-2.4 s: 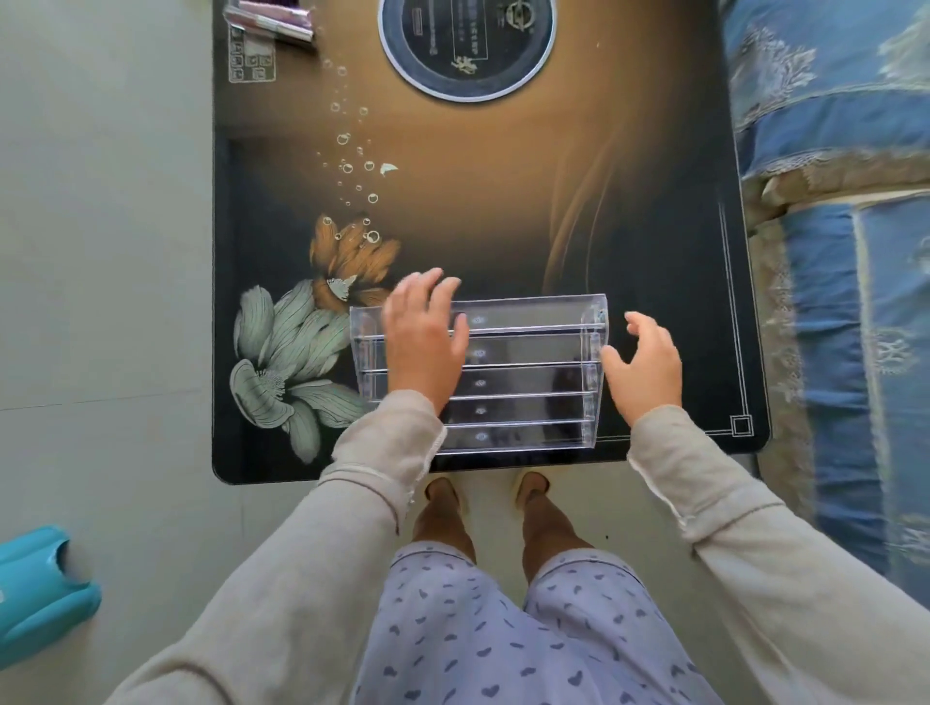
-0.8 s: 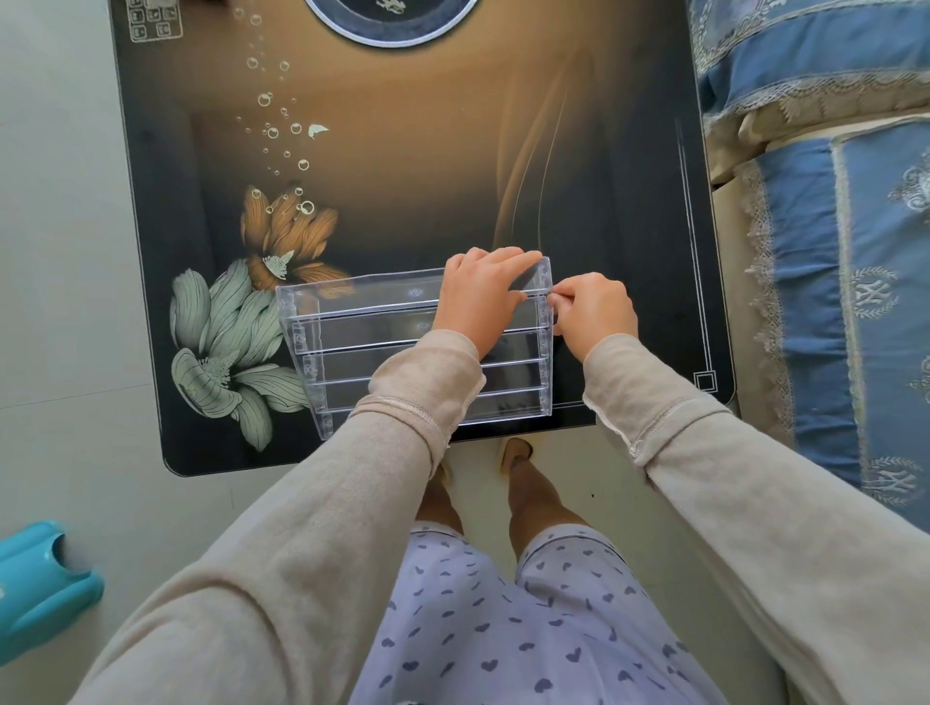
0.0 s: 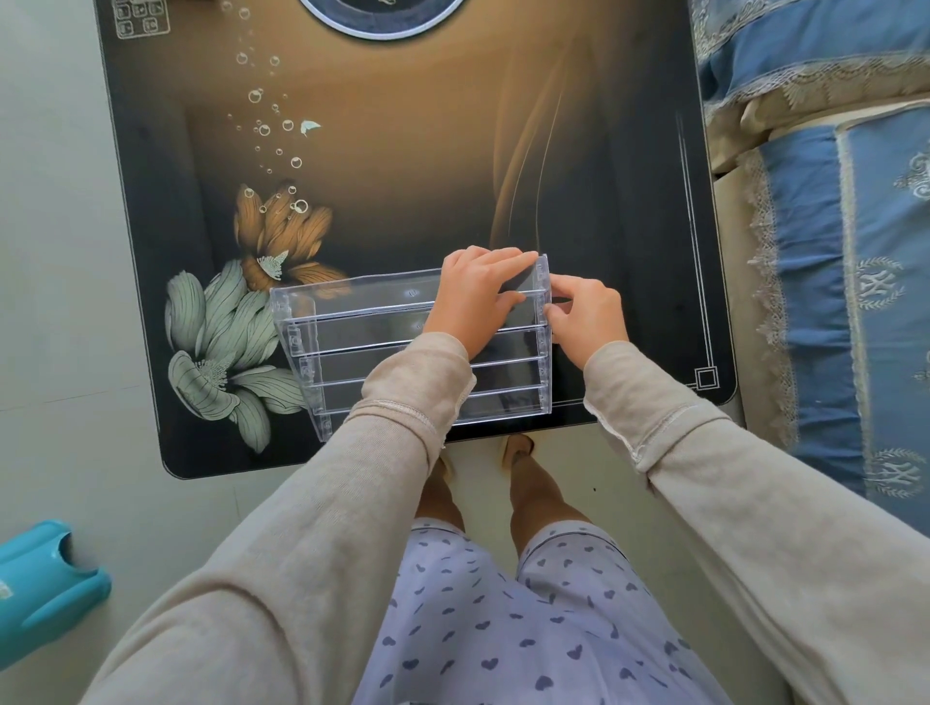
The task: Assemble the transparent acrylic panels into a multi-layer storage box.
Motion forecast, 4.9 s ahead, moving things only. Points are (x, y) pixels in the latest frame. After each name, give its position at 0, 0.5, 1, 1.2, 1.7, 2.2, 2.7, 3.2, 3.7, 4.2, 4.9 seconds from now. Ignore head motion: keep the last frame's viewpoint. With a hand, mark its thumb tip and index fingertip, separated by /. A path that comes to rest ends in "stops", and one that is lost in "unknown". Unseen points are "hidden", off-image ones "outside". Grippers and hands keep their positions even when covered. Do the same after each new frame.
left hand: (520, 289)/(528, 249) (517, 289)/(524, 248) (516, 283)/(526, 245) (511, 301)/(517, 243) (314, 522)/(329, 518) (245, 531)/(264, 519) (360, 684)/(374, 665) outside outside outside outside
right hand: (536, 301)/(530, 281) (532, 306)/(528, 276) (534, 308)/(531, 278) (534, 314)/(535, 280) (606, 509)/(601, 498) (532, 501)/(526, 498) (450, 453)/(451, 461) (302, 539)/(311, 543) (248, 571)/(259, 567) (105, 563)/(122, 562) outside

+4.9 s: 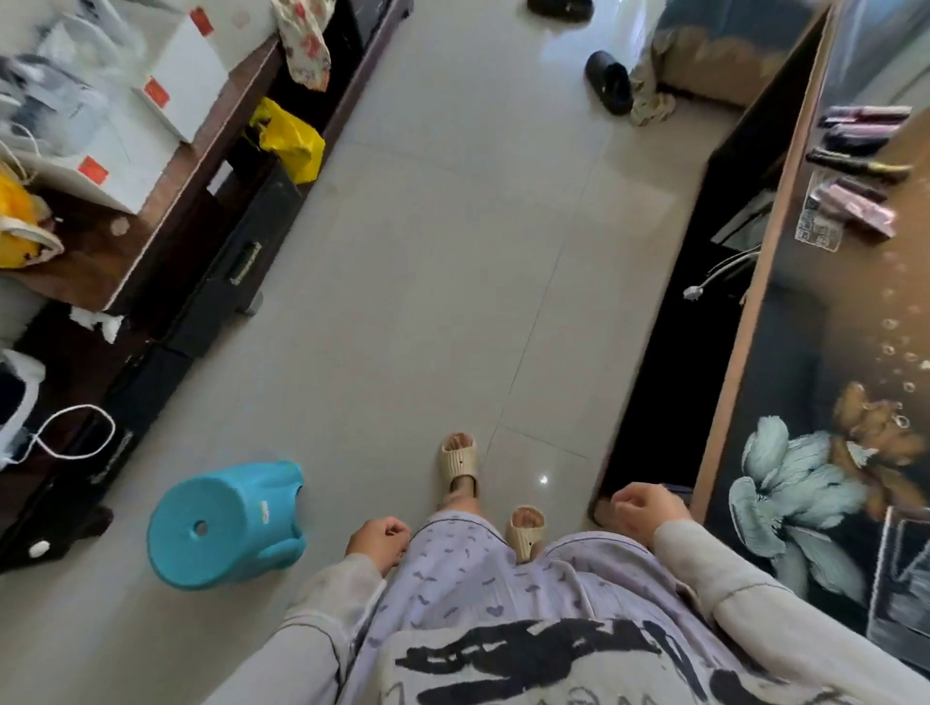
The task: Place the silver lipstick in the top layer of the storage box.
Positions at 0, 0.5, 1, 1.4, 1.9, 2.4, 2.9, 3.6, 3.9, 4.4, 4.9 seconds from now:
silver-capped red lipstick: (869, 112) (869, 112) (869, 112) (869, 112) (869, 112) (869, 112) (869, 112) (874, 119) (856, 111) (777, 72) (825, 106)
silver-capped nude lipstick: (852, 214) (852, 214) (852, 214) (852, 214) (852, 214) (852, 214) (852, 214) (843, 221) (835, 217) (771, 218) (696, 194)
left hand: (399, 535)/(411, 539) (433, 325)/(441, 330) (481, 270)/(490, 278) (539, 181)/(546, 187) (685, 62)/(691, 68) (721, 95)/(713, 107) (817, 87)/(802, 103) (861, 118)/(866, 117) (844, 108)/(843, 112) (778, 72)/(771, 81) (821, 99)/(818, 111)
right hand: (622, 506)/(609, 504) (627, 506)/(617, 505) (690, 323)/(677, 327) (731, 271)/(719, 267) (698, 248)/(685, 253) (763, 223)/(762, 211) (813, 211)/(799, 215) (851, 222)/(834, 233) (847, 212)/(834, 233) (762, 216)/(758, 222) (690, 189)/(686, 192)

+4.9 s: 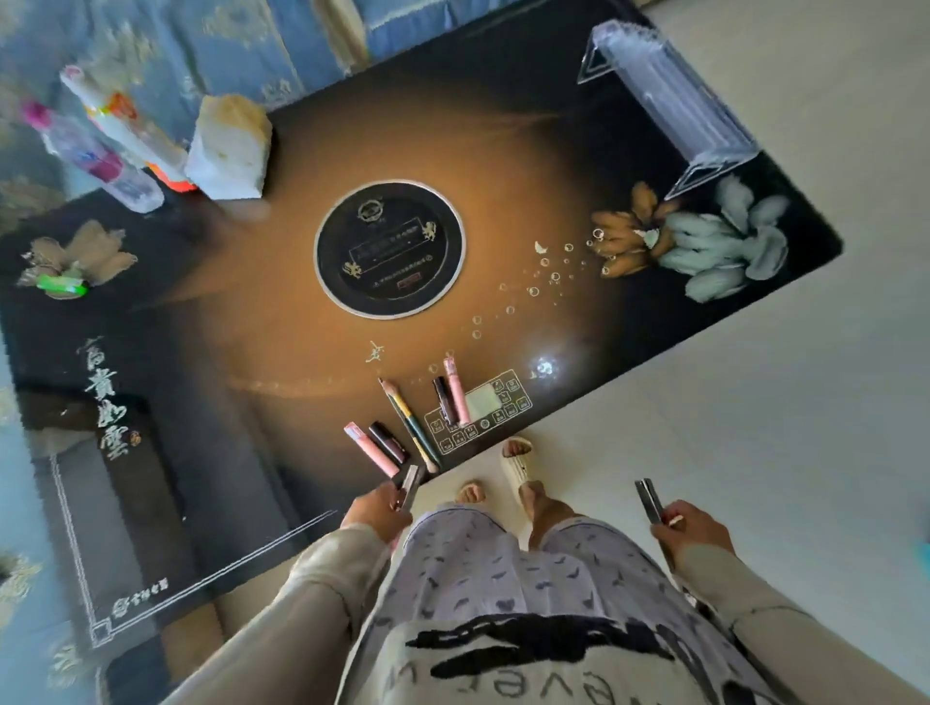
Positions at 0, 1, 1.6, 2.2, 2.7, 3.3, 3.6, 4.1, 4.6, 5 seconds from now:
silver-capped red lipstick: (403, 501) (592, 464) (751, 425) (885, 279) (880, 250) (866, 193) (826, 122) (807, 110) (868, 86) (820, 109)
silver-capped nude lipstick: (657, 517) (811, 682) outside outside outside outside outside outside outside outside
left hand: (402, 513)/(395, 503) (598, 475)/(589, 457) (766, 426)/(748, 414) (904, 271)/(881, 267) (898, 248)/(870, 248) (883, 194)/(872, 199) (839, 113)/(819, 121) (821, 96)/(797, 112) (876, 83)/(887, 73) (837, 93)/(827, 112)
right hand: (651, 528)/(655, 528) (808, 689)/(799, 683) outside outside outside outside outside outside outside outside

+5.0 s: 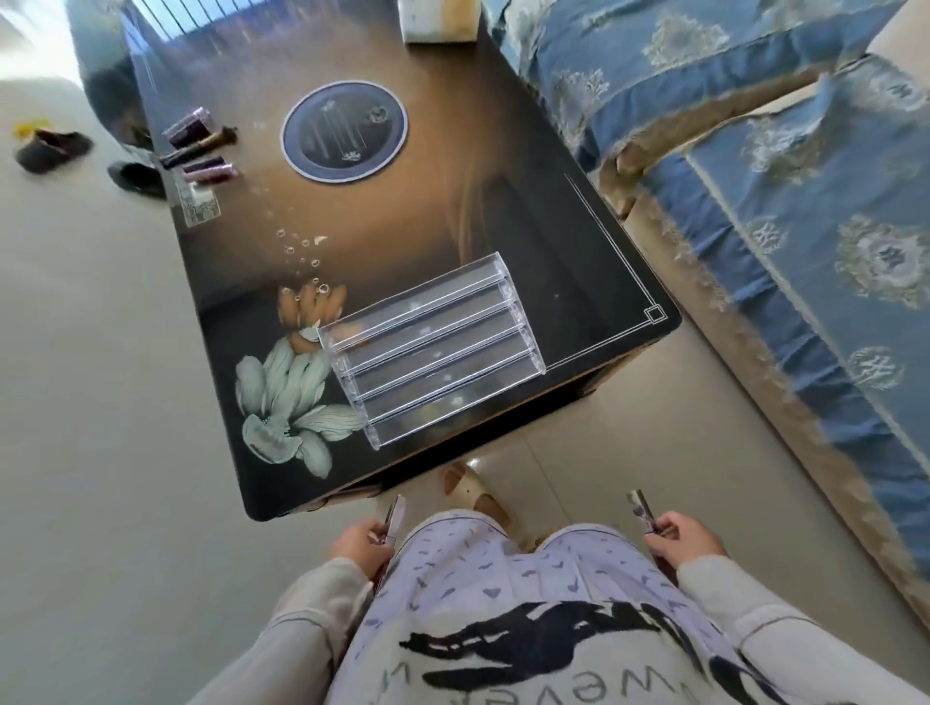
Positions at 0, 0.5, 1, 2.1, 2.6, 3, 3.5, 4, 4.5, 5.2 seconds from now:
silver-capped red lipstick: (389, 532) (382, 464) (374, 324) (365, 302) stops
silver-capped nude lipstick: (650, 528) (619, 438) (507, 272) (457, 253) (460, 259) stops
left hand: (391, 543)/(386, 541) (382, 461)/(380, 453) (377, 324)/(372, 318) (363, 307)/(367, 299) (362, 308)/(368, 302) (363, 313)/(367, 305) (361, 316)/(362, 300) (374, 464)/(382, 457) (365, 525)/(379, 520) (518, 685)/(521, 675)
right hand: (648, 541)/(652, 539) (613, 441)/(616, 438) (502, 276)/(503, 266) (458, 263)/(449, 258) (458, 266)/(448, 260) (454, 266)/(444, 257) (457, 269)/(447, 254) (563, 393)/(556, 389) (568, 424)/(566, 424) (464, 442)/(463, 453)

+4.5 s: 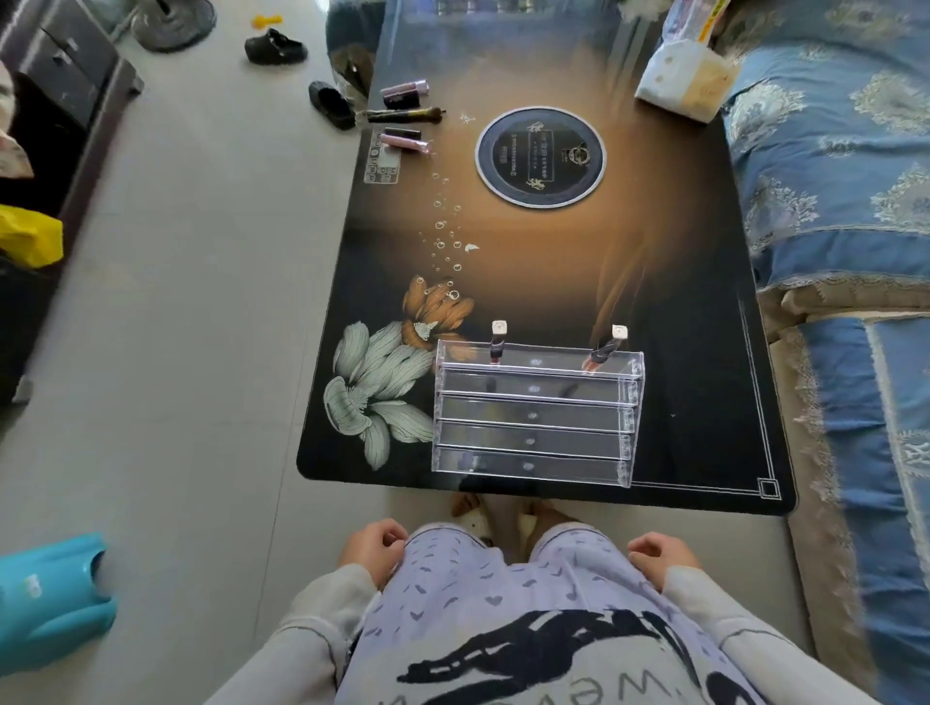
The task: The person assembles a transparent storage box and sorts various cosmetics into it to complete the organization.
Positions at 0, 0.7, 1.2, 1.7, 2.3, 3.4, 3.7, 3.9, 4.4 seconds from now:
left hand: (397, 545)/(412, 548) outside outside outside (15, 663)/(27, 663) (41, 269)/(49, 268) (79, 233)/(76, 226) (105, 195)/(101, 188) (206, 96)/(212, 100)
right hand: (633, 562)/(628, 558) (521, 519)/(519, 532) (407, 555)/(406, 563) (332, 562)/(336, 563) (169, 452)/(178, 455) (207, 322)/(207, 327) (243, 230)/(238, 231) (264, 196)/(257, 192) (285, 196)/(279, 190)

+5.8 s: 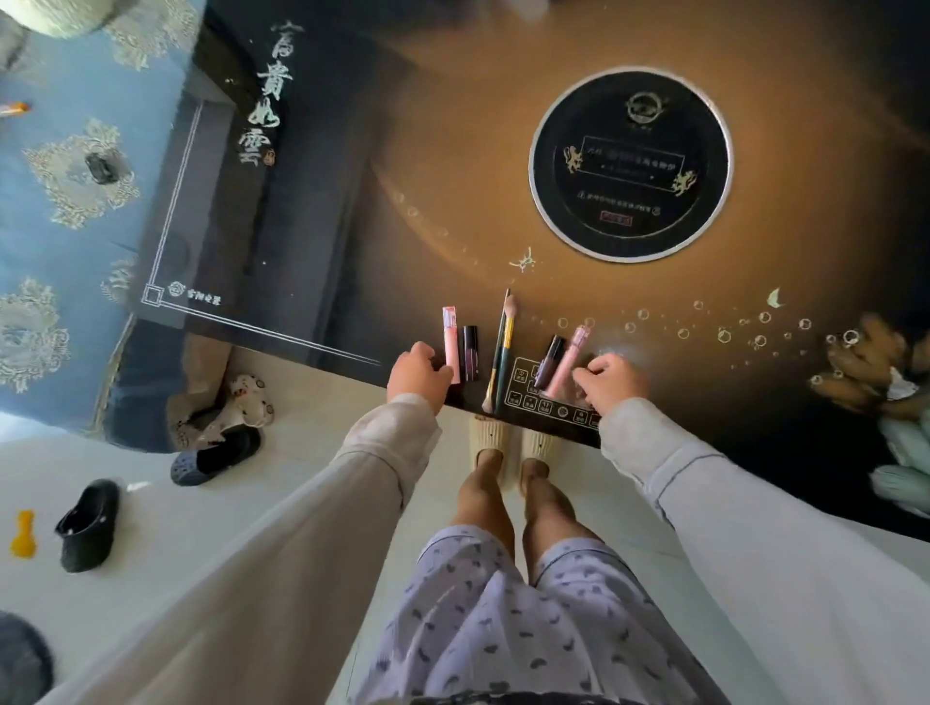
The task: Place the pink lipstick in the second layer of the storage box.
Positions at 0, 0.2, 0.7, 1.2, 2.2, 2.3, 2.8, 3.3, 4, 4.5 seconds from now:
pink lipstick tube: (452, 345) (451, 344) (449, 342) (410, 468) (670, 542) (694, 572) (852, 662) outside outside outside
pink lipstick tube: (567, 360) (567, 360) (593, 376) (657, 535) outside outside outside outside outside outside
left hand: (441, 365)/(428, 353) (448, 328)/(435, 342) (449, 350)/(436, 338) (417, 472)/(419, 463) (663, 547)/(667, 545) (692, 576)/(696, 574) (851, 675)/(842, 661) outside outside outside
right hand: (572, 373)/(576, 376) (565, 353)/(576, 361) (587, 368)/(595, 378) (649, 513)/(653, 535) outside outside outside outside outside outside

